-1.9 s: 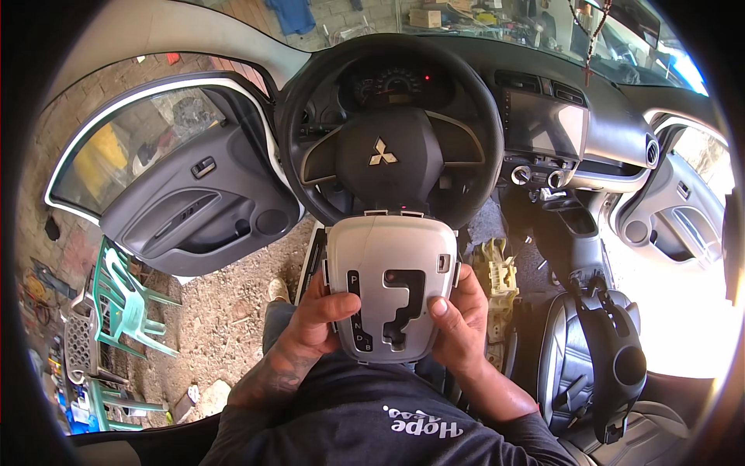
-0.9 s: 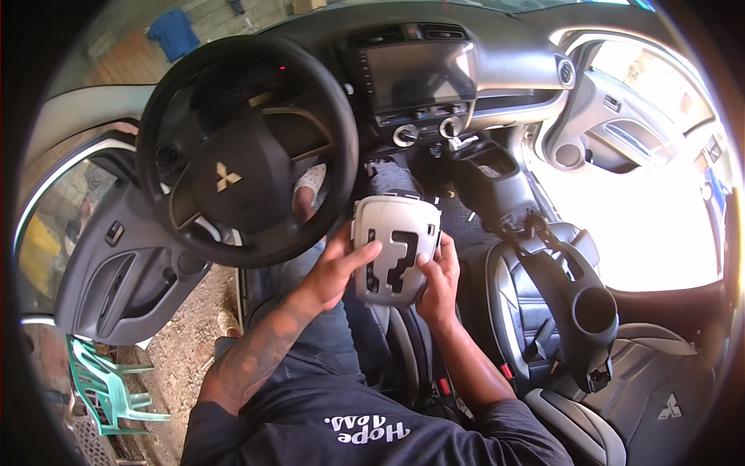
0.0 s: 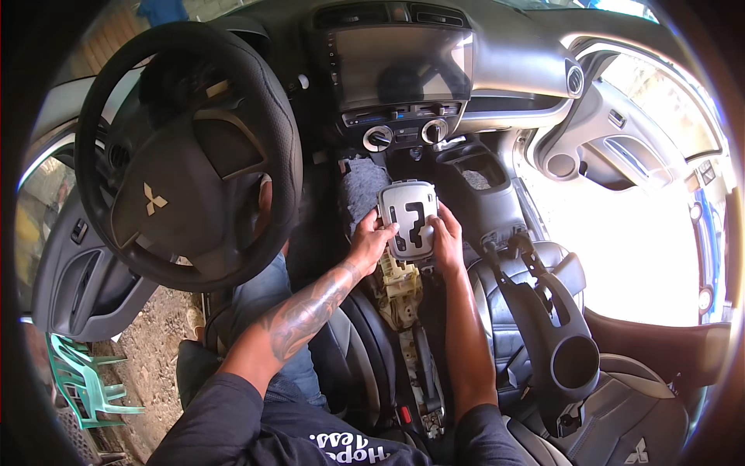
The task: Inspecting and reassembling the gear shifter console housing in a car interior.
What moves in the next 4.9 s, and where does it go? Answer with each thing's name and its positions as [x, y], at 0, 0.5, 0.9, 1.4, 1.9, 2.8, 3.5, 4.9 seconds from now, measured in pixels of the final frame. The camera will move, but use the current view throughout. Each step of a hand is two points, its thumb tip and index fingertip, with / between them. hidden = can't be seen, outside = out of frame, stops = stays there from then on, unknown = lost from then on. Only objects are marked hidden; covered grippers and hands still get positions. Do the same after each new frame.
silver gear shifter cover plate: [409, 219] [409, 220] [410, 217] [405, 213] [411, 216] [438, 216] [464, 230] [405, 230]
left hand: [398, 224]/[396, 210] [397, 220]/[402, 208] [398, 205]/[410, 202] [400, 199]/[409, 200] [407, 198]/[414, 200] [391, 285]/[385, 240] [386, 283]/[386, 244] [393, 217]/[396, 205]
right hand: [431, 219]/[429, 202] [432, 219]/[430, 202] [426, 210]/[425, 198] [426, 200]/[417, 202] [430, 210]/[423, 199] [461, 217]/[450, 204] [489, 239]/[483, 220] [437, 233]/[420, 212]

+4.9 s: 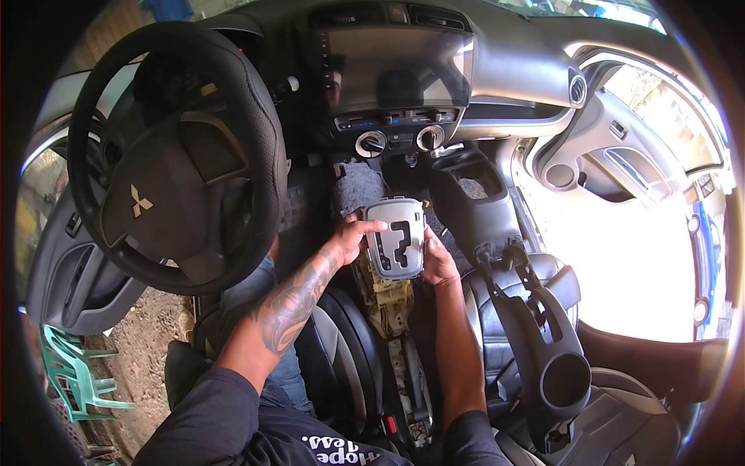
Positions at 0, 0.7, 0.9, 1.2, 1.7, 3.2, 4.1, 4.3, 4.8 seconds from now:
silver gear shifter cover plate: [395, 238] [397, 233] [416, 214] [428, 212] [404, 233] [395, 255] [390, 259] stops
left hand: [383, 224]/[387, 211] [388, 218]/[393, 204] [407, 193]/[412, 187] [423, 188]/[426, 189] [395, 215]/[401, 212] [383, 243]/[379, 238] [378, 243]/[369, 237] [377, 245]/[371, 246] [387, 276]/[378, 229]
right hand: [428, 242]/[411, 219] [423, 242]/[415, 211] [446, 219]/[430, 196] [457, 220]/[438, 201] [427, 237]/[415, 213] [409, 254]/[401, 240] [391, 267]/[414, 249] [395, 260]/[401, 254] [403, 252]/[400, 254]

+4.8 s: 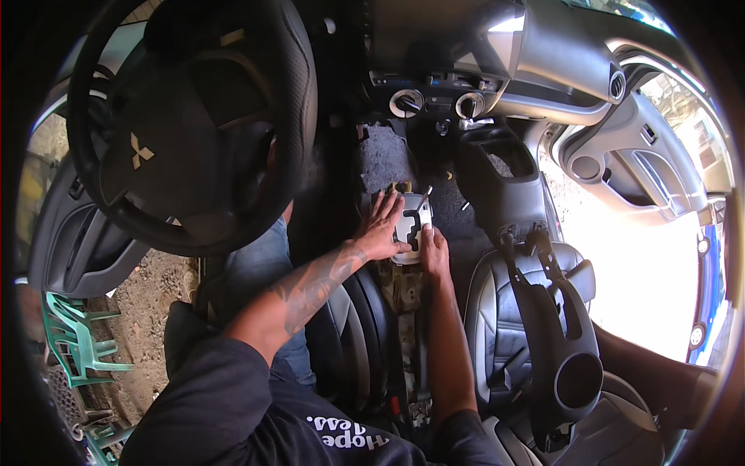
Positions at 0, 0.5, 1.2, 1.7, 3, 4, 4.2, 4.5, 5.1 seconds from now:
bunch of car keys: hidden hidden hidden hidden [501, 332] [432, 219] hidden hidden hidden
left hand: [406, 247]/[401, 197] [297, 325]/[333, 281] [47, 177]/[59, 122] unknown
right hand: [425, 225]/[420, 226] [450, 299]/[453, 287] [410, 300]/[413, 287] [535, 346]/[538, 344] [522, 317]/[514, 308] [436, 246]/[437, 223] [344, 138]/[350, 120] [303, 102]/[305, 82] [312, 92]/[306, 75]

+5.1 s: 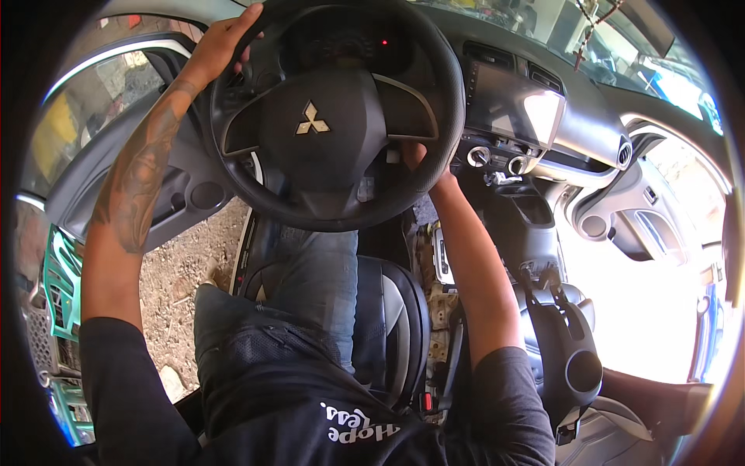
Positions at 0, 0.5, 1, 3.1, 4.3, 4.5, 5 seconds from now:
bunch of car keys: hidden [416, 162] [400, 177] [438, 152] stops
metal gear shift lever rod: hidden hidden hidden [496, 231] [490, 238] [478, 251] [491, 245]
left hand: [275, 0]/[272, 37] [273, 5]/[273, 39] [279, 3]/[276, 39] [412, 224]/[405, 199] [459, 287]/[465, 238] [451, 278]/[458, 232] unknown
right hand: [420, 130]/[418, 115] [410, 128]/[409, 112] [394, 112]/[390, 96] [501, 212]/[491, 226] [496, 226]/[488, 240] [480, 238]/[470, 254] [501, 228]/[488, 243]

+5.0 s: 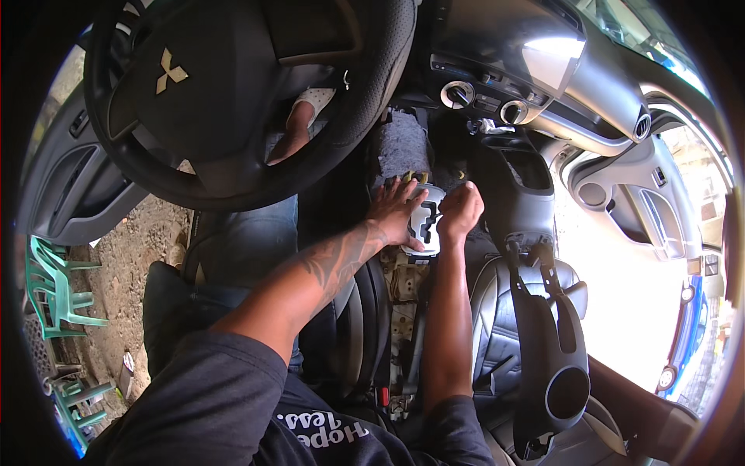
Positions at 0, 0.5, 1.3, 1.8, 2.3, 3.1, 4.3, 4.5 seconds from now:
metal gear shift lever rod: [455, 207] [447, 183] [453, 207] [433, 177] [453, 183] [451, 213] [454, 204] [454, 207]
right hand: [470, 183]/[454, 201] [455, 156]/[447, 173] [463, 185]/[451, 202] [429, 165]/[431, 159] [458, 155]/[449, 177] [470, 183]/[451, 202] stops

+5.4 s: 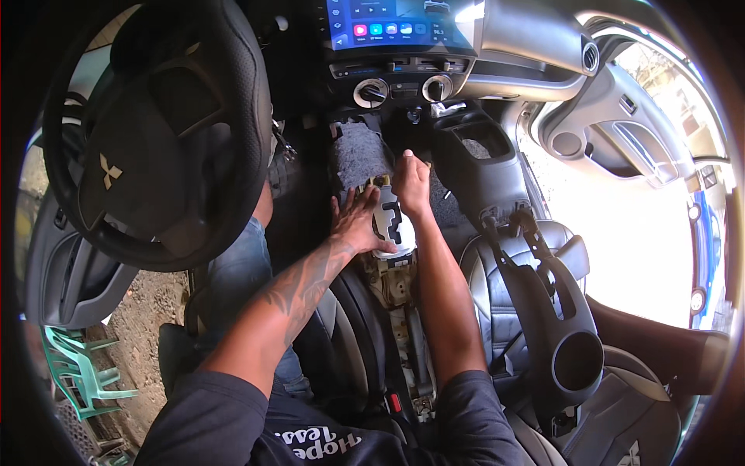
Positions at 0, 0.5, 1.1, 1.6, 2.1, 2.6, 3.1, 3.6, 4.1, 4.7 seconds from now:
silver gear shifter cover plate: [390, 221] [390, 221] [390, 221] [390, 221] [390, 221] [390, 221] [390, 221] [386, 221] [382, 217] [370, 216]
left hand: [391, 253]/[375, 188] [394, 254]/[377, 189] [395, 255]/[378, 190] [386, 251]/[371, 187] [349, 224]/[342, 184] [320, 240]/[321, 217] [348, 246]/[346, 222] [370, 230]/[360, 223] [367, 224]/[362, 221] [361, 210]/[362, 210]
right hand: [409, 150]/[401, 173] [421, 165]/[409, 186] [413, 153]/[406, 174] [469, 162]/[440, 157] [420, 218]/[418, 213] [413, 213]/[415, 206] [416, 220]/[424, 213] [402, 224]/[411, 226] [404, 218]/[410, 224] [387, 219]/[397, 225]

